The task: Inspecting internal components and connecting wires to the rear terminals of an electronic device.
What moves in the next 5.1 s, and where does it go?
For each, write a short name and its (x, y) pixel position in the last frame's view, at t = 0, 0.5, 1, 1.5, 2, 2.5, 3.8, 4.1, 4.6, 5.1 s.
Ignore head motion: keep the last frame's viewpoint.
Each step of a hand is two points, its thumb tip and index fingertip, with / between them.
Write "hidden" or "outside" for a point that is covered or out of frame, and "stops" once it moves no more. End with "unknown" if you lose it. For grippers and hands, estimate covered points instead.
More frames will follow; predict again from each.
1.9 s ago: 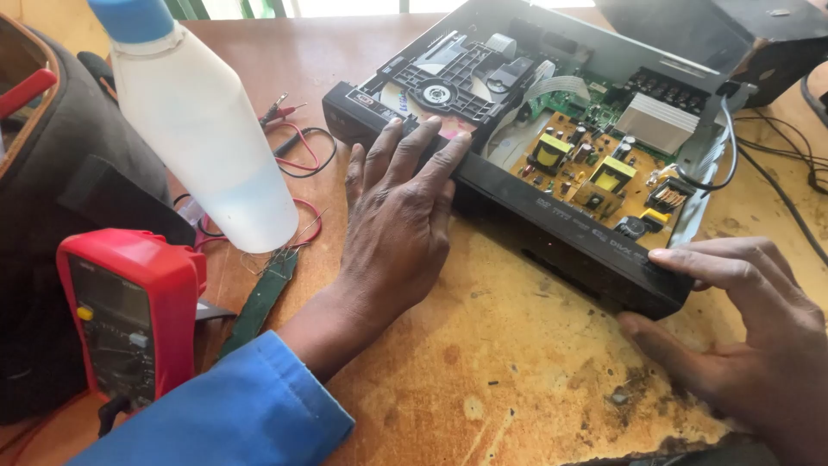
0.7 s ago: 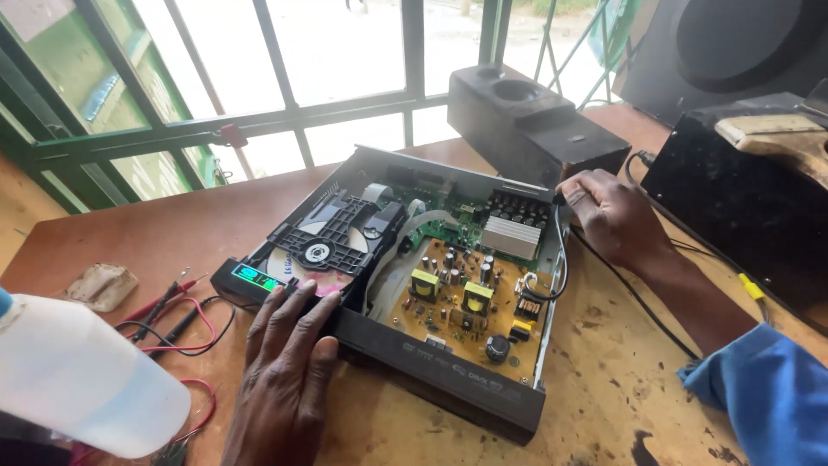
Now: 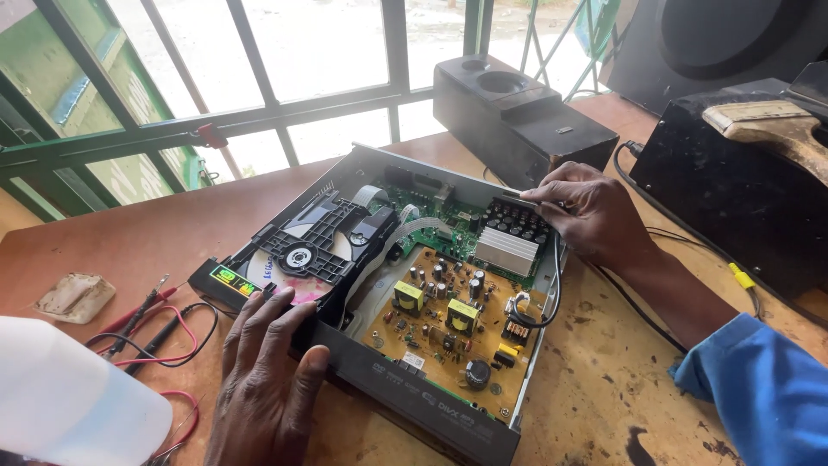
left hand: (318, 352)/(311, 304) (327, 357)/(312, 304) (327, 356)/(313, 305) (327, 360)/(312, 308) (300, 350)/(313, 306) (305, 351)/(313, 307) (288, 391)/(304, 311) (284, 398)/(299, 310) (280, 387)/(298, 308) (282, 390)/(297, 304)
right hand: (532, 208)/(522, 195) (539, 212)/(516, 188) (524, 203)/(519, 198) (516, 203)/(514, 192) (532, 192)/(518, 189) (521, 204)/(485, 206) (522, 330)/(510, 307) (514, 443)/(501, 387) outside/(491, 397) outside/(486, 405)

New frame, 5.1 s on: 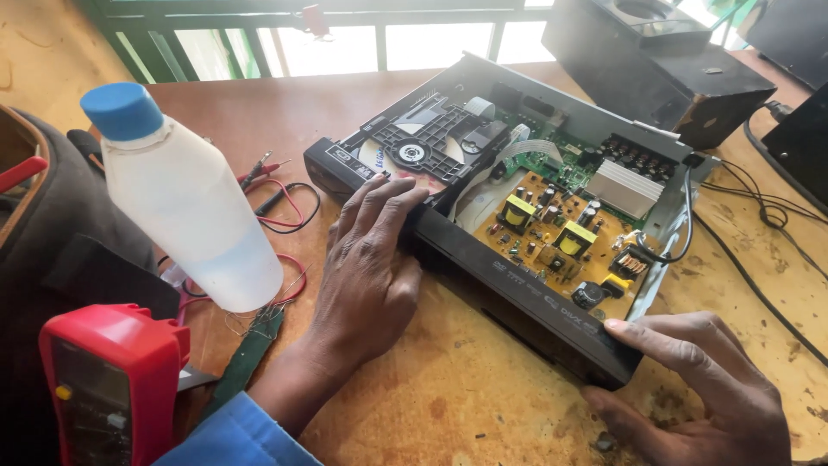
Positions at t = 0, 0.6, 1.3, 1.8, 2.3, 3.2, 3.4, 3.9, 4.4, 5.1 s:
left hand: (400, 271)/(427, 192) (392, 264)/(423, 187) (408, 238)/(424, 185) (408, 231)/(424, 186) (398, 258)/(424, 187) (400, 264)/(427, 185) (401, 265)/(427, 187) (401, 264)/(430, 188) (401, 271)/(439, 193) (453, 210)/(466, 213)
right hand: (583, 395)/(613, 322) (597, 395)/(622, 322) (602, 390)/(627, 315) (604, 396)/(630, 312) (612, 394)/(633, 305) (597, 396)/(627, 317) (587, 400)/(621, 312) (586, 392)/(625, 317) (603, 403)/(630, 309) (595, 396)/(610, 310)

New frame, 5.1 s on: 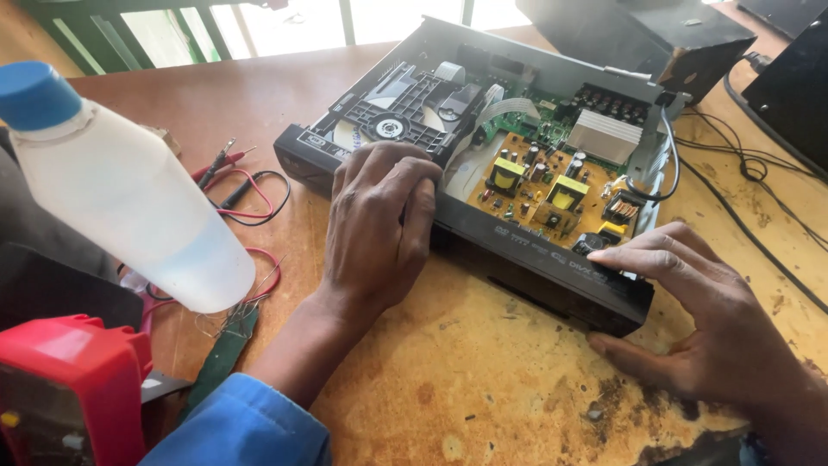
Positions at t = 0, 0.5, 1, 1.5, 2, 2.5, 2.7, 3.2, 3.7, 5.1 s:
left hand: (426, 184)/(440, 185) (443, 194)/(454, 194) (442, 198)/(452, 189) (440, 204)/(451, 200) (470, 268)/(459, 203) stops
right hand: (590, 345)/(593, 260) (603, 359)/(607, 258) (638, 181)/(608, 173) (624, 139)/(613, 128) (626, 134)/(614, 128) (628, 135)/(616, 126) (629, 135)/(615, 127) (630, 136)/(615, 126) (627, 135)/(616, 126) (583, 130)/(580, 114)

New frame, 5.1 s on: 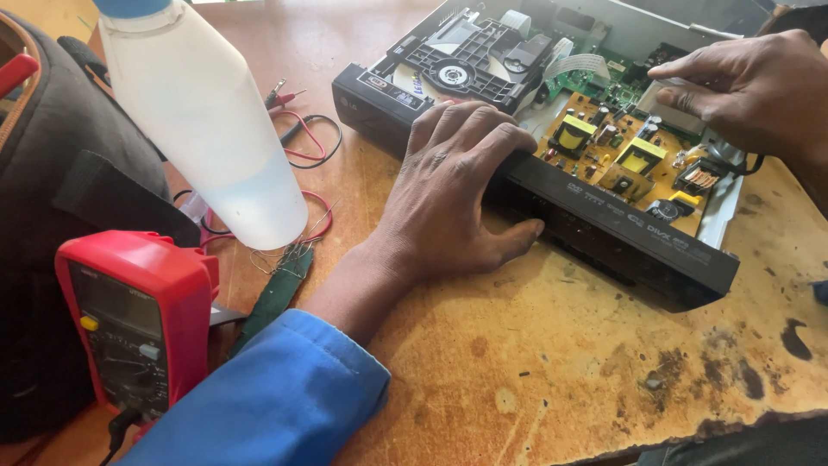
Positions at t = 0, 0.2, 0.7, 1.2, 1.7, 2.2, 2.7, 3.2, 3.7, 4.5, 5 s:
right hand: (660, 92)/(657, 75) (659, 92)/(656, 76) (660, 91)/(658, 74) (660, 90)/(658, 73) (661, 91)/(657, 74) (660, 90)/(658, 73) (658, 90)/(657, 71) (659, 95)/(657, 73) (671, 98)/(664, 76) (675, 100)/(675, 82) (680, 93)/(679, 89)

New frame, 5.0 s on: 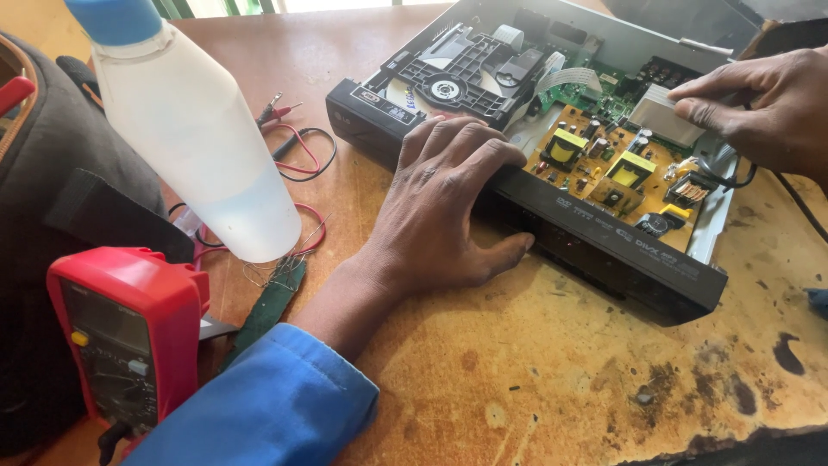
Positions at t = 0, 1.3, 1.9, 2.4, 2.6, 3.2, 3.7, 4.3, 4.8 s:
right hand: (675, 101)/(674, 97) (669, 105)/(674, 95) (670, 104)/(674, 93) (672, 101)/(674, 94) (672, 101)/(674, 94) (749, 106)/(730, 97) (653, 320)/(683, 258) (650, 309)/(678, 255) (648, 310)/(679, 255)

